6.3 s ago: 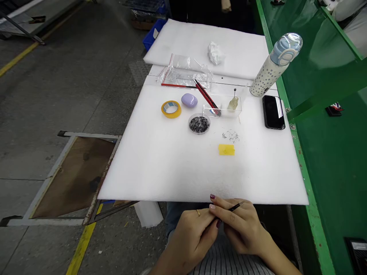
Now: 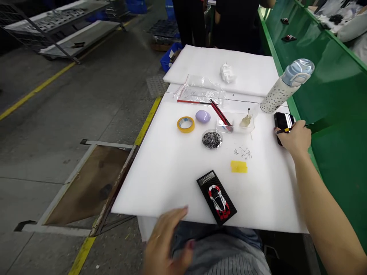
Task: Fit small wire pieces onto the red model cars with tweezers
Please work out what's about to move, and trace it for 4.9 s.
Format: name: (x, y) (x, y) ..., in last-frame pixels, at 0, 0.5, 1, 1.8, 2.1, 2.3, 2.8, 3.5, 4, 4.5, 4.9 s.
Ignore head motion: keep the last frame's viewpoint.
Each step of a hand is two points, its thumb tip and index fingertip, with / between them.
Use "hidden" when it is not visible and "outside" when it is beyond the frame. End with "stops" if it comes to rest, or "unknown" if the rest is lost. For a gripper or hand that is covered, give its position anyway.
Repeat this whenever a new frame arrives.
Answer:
black tweezers with yellow band: (288, 130) (258, 122) (274, 202) (263, 202) (292, 170) (277, 125) (305, 150) (268, 139) (268, 139) (271, 143) (273, 168)
red model car on black base: (217, 198) (222, 188) (221, 189) (220, 187) (224, 193) (231, 201) (231, 203) (231, 199) stops
ball-headed glue pin: (248, 113) (248, 109) (238, 190) (234, 189) (253, 146) (256, 111) (248, 114) stops
left hand: (201, 230)/(194, 203) (224, 216)/(218, 171) (224, 215)/(217, 171) (223, 215)/(217, 172) (224, 227)/(219, 175) (231, 240)/(225, 185) (228, 229)/(226, 182) (222, 193)/(227, 178) (227, 196)/(229, 179) (222, 194)/(228, 178) (228, 201)/(231, 181)
right hand: (276, 128)/(291, 125) (250, 112)/(254, 111) (253, 175)/(263, 187) (249, 177)/(258, 192) (275, 140)/(272, 147) (267, 104)/(264, 110) (298, 128)/(271, 130) (245, 144)/(255, 147) (246, 143)/(255, 147) (247, 142)/(257, 148) (245, 165)/(256, 171)

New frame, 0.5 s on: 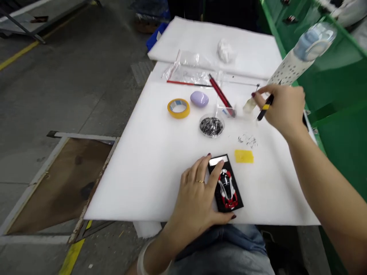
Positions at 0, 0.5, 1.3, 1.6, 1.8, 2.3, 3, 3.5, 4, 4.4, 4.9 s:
black tweezers with yellow band: (265, 107) (295, 198) (281, 198) (324, 158) (296, 105) (337, 133) (281, 124) (279, 125) (284, 129) (294, 157) (289, 166)
red model car on black base: (226, 184) (226, 185) (224, 183) (228, 189) (238, 198) (240, 202) (241, 197) (244, 196) stops
ball-headed glue pin: (256, 90) (247, 185) (243, 185) (269, 130) (270, 88) (257, 94) stops
left hand: (228, 215)/(221, 164) (229, 214)/(220, 165) (228, 214)/(220, 165) (228, 228)/(222, 169) (238, 242)/(230, 180) (236, 231)/(232, 176) (228, 190)/(232, 172) (234, 193)/(235, 173) (229, 192)/(234, 172) (236, 199)/(239, 176) (243, 207)/(242, 178)
right hand: (258, 93)/(261, 93) (266, 167)/(277, 181) (261, 169)/(272, 187) (301, 121)/(294, 130) (285, 78)/(279, 87) (332, 104)/(287, 113) (253, 131)/(263, 135) (252, 132)/(262, 135) (256, 129)/(266, 136) (257, 156)/(269, 162) (250, 164)/(261, 170)

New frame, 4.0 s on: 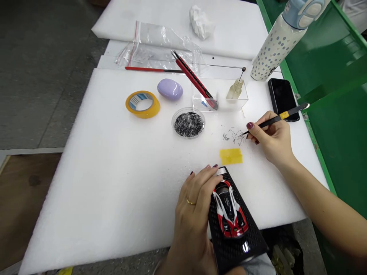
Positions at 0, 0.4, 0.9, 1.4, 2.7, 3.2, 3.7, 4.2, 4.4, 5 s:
black tweezers with yellow band: (278, 118) (292, 158) (286, 169) (281, 163) (296, 218) (294, 222) (294, 223) (293, 223) (294, 223) (297, 217)
left hand: (215, 205)/(221, 178) (224, 214)/(226, 184) (233, 224)/(231, 186) (225, 212)/(227, 185) (238, 227)/(226, 181) (237, 227)/(226, 182) (238, 224)/(227, 181) (237, 222)/(227, 182) (236, 221)/(226, 182) (234, 224)/(226, 181)
right hand: (243, 122)/(255, 129) (245, 159)/(261, 164) (238, 170)/(252, 176) (240, 159)/(253, 165) (256, 203)/(270, 219) (254, 208)/(273, 222) (252, 208)/(272, 222) (252, 208)/(271, 222) (252, 208)/(270, 220) (269, 200)/(278, 215)

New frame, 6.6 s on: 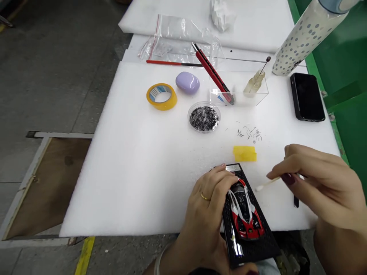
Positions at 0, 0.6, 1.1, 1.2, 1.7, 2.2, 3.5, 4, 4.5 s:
red model car on black base: (247, 213) (247, 213) (245, 214) (246, 214) (247, 211) (248, 215) (273, 222) (284, 206) outside
cotton swab: (270, 183) (255, 191) (282, 165) (291, 158) (316, 129) (291, 118) (276, 103) stops
left hand: (240, 214)/(239, 179) (238, 208)/(238, 180) (236, 208)/(237, 180) (236, 209)/(237, 180) outside/(242, 188) outside/(237, 193) (280, 235)/(276, 210) (258, 232)/(244, 196) (218, 196)/(216, 181)
right hand: (285, 170)/(273, 179) (274, 181)/(258, 186) (288, 160)/(276, 163) (298, 153)/(285, 156) (314, 139)/(309, 143) (296, 123)/(293, 130) (284, 225)/(280, 216) (322, 227)/(326, 217) outside

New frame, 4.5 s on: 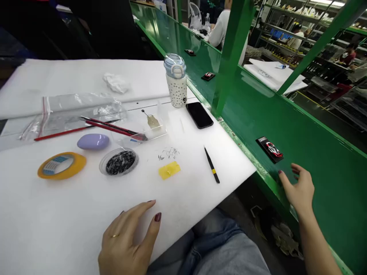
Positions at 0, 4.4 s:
right hand: (278, 169)/(286, 163) (202, 125)/(208, 122)

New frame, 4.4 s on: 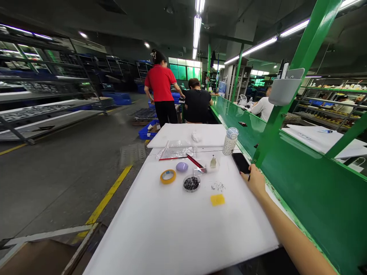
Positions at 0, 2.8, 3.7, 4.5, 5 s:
black tweezers with yellow band: hidden hidden (227, 233) (222, 155) (239, 212)
red model car on black base: hidden (281, 166) (207, 238) (209, 241) (210, 236)
ball-headed glue pin: (213, 157) (213, 157) (213, 157) (215, 155) (220, 225)
right hand: (243, 172)/(249, 171) (280, 166)/(287, 169) (212, 237)/(222, 235) (214, 152)/(218, 154) (227, 201)/(236, 213)

